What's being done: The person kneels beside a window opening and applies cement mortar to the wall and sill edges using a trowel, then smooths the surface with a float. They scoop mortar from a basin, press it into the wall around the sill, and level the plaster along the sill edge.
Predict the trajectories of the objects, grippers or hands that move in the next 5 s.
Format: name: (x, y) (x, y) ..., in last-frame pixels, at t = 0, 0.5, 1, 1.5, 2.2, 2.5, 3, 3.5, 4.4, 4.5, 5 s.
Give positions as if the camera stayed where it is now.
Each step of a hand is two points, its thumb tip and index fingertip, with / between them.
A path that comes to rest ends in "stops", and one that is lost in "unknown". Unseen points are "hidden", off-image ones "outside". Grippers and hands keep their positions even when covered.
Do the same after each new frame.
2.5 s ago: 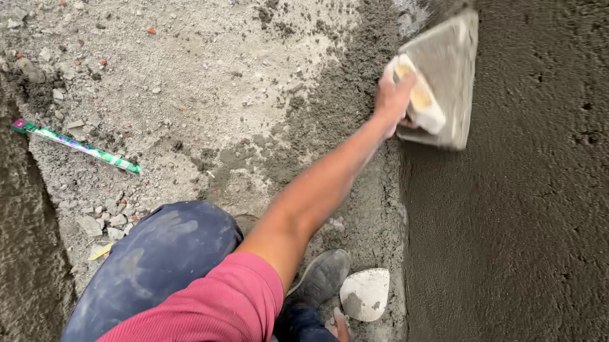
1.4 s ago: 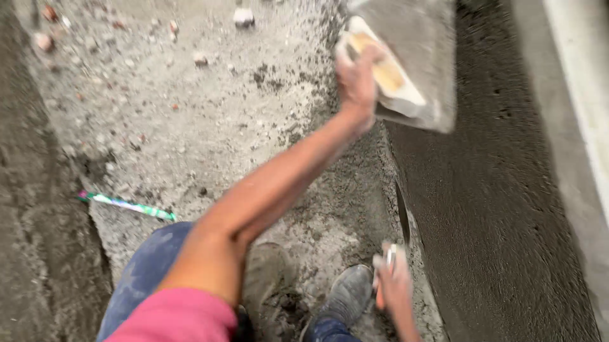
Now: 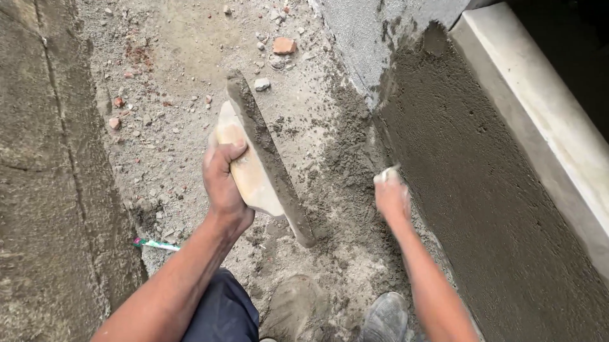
white plastering float: (264, 163) (259, 167) (256, 155) (263, 168) (256, 173) (263, 168) (272, 170) (264, 172) (284, 169) (286, 170) (279, 172)
steel trowel with orange handle: (386, 157) (379, 150) (374, 171) (383, 170) (380, 158) (391, 164) (379, 144) (394, 120) (421, 116) (415, 99) (436, 114)
left hand: (241, 150)/(236, 120) (237, 149)/(236, 119) (239, 147)/(227, 112) (244, 153)/(236, 114) (235, 152)/(234, 119) (240, 150)/(242, 124) (252, 149)/(250, 122) (241, 148)/(243, 116) (264, 148)/(261, 116) (266, 148)/(264, 117) (258, 152)/(255, 118)
right hand: (378, 178)/(381, 181) (372, 167)/(375, 171) (364, 200)/(372, 198) (368, 203)/(377, 197) (369, 184)/(375, 184) (379, 192)/(384, 192) (364, 167)/(370, 167) (376, 154)/(381, 152) (388, 155)/(395, 153) (383, 144)/(389, 142) (391, 155)/(397, 151)

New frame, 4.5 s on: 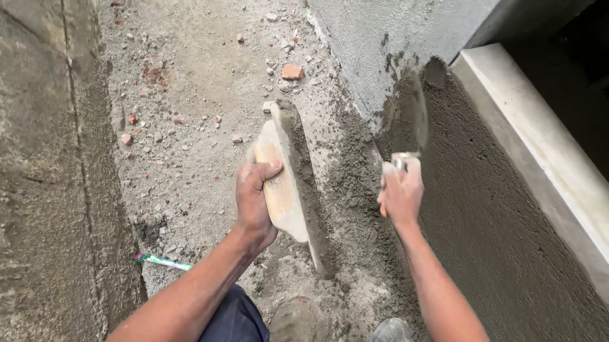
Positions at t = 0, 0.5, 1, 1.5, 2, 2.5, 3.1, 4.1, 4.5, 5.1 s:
white plastering float: (293, 188) (287, 190) (282, 187) (286, 187) (288, 192) (300, 191) (319, 195) (300, 192) (304, 190) (315, 191)
steel trowel with orange handle: (417, 123) (438, 137) (400, 103) (397, 124) (438, 134) (446, 176) (390, 224) (431, 125) (426, 118) (404, 160)
left hand: (275, 168)/(274, 139) (268, 171)/(266, 139) (264, 171)/(263, 140) (264, 172)/(262, 137) (269, 174)/(268, 140) (285, 176)/(277, 144) (307, 179)/(304, 148) (281, 174)/(276, 136) (285, 175)/(279, 136) (298, 173)/(292, 134)
right hand: (387, 165)/(393, 163) (395, 176)/(400, 172) (376, 140)/(380, 141) (376, 157)/(380, 158) (394, 173)/(399, 169) (406, 212)/(409, 210) (375, 254)/(381, 253) (397, 169)/(398, 163) (402, 165)/(396, 163) (396, 189)/(390, 191)

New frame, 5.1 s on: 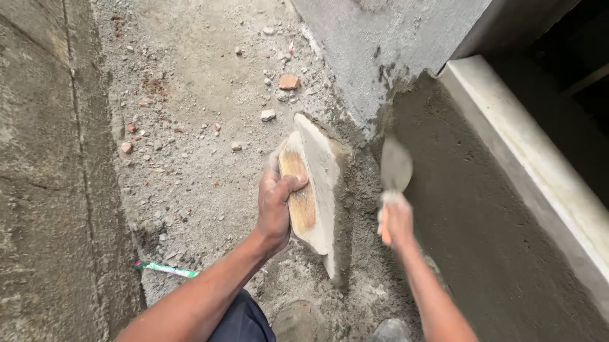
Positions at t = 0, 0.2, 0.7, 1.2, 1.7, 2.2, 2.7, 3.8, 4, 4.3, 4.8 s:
white plastering float: (316, 198) (335, 189) (442, 210) (432, 149) (424, 193) (398, 131) (435, 133) (402, 152) (440, 163) (406, 127) (399, 182)
steel trowel with orange handle: (396, 171) (415, 213) outside outside outside outside outside (608, 169) (595, 172) outside outside
left hand: (301, 180)/(294, 144) (320, 177)/(307, 144) (421, 204)/(388, 170) (421, 151)/(397, 122) (411, 189)/(386, 169) (391, 131)/(370, 119) (416, 131)/(390, 107) (389, 143)/(370, 128) (415, 157)/(391, 137) (390, 120)/(369, 107) (385, 179)/(381, 180)
right hand: (388, 198)/(383, 200) (399, 243)/(403, 238) outside (607, 236)/outside (596, 229)/outside (598, 217)/outside (596, 215)/outside (596, 208)/outside (588, 212)/outside (592, 218)/outside (589, 213)/outside

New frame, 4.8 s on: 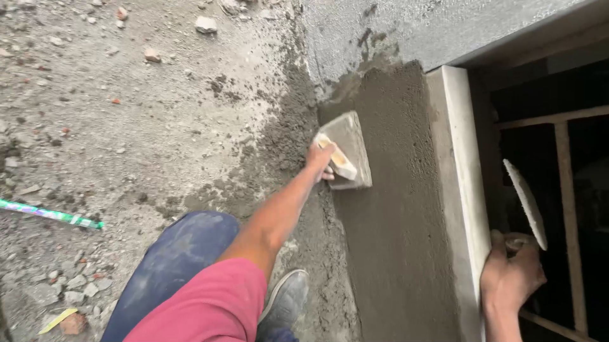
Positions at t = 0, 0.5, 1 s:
white plastering float: (344, 152) (388, 240) (345, 128)
steel trowel with orange handle: (525, 207) (534, 214) (527, 236)
left hand: (334, 145)/(326, 143) (367, 230)/(351, 210) (338, 114)/(327, 101)
right hand: (496, 233)/(503, 245) (501, 246)/(509, 257) (502, 281)/(508, 288)

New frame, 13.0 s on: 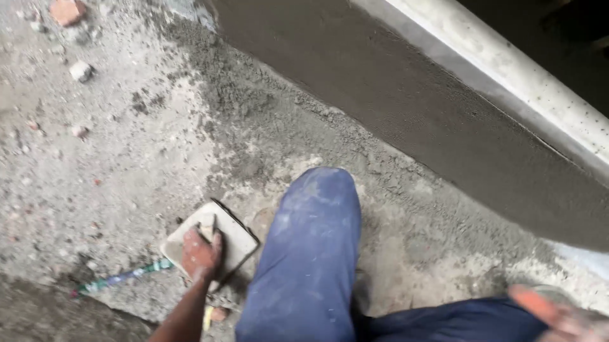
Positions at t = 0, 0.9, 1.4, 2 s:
white plastering float: (209, 244) (232, 236) hidden hidden
steel trowel with orange handle: (542, 306) outside outside outside
left hand: (217, 231)/(193, 225) (273, 210)/(258, 195) (492, 88)/(507, 50) (522, 77)/(531, 24)
right hand: outside/(592, 289) (563, 199)/(538, 207) outside/(587, 232) outside

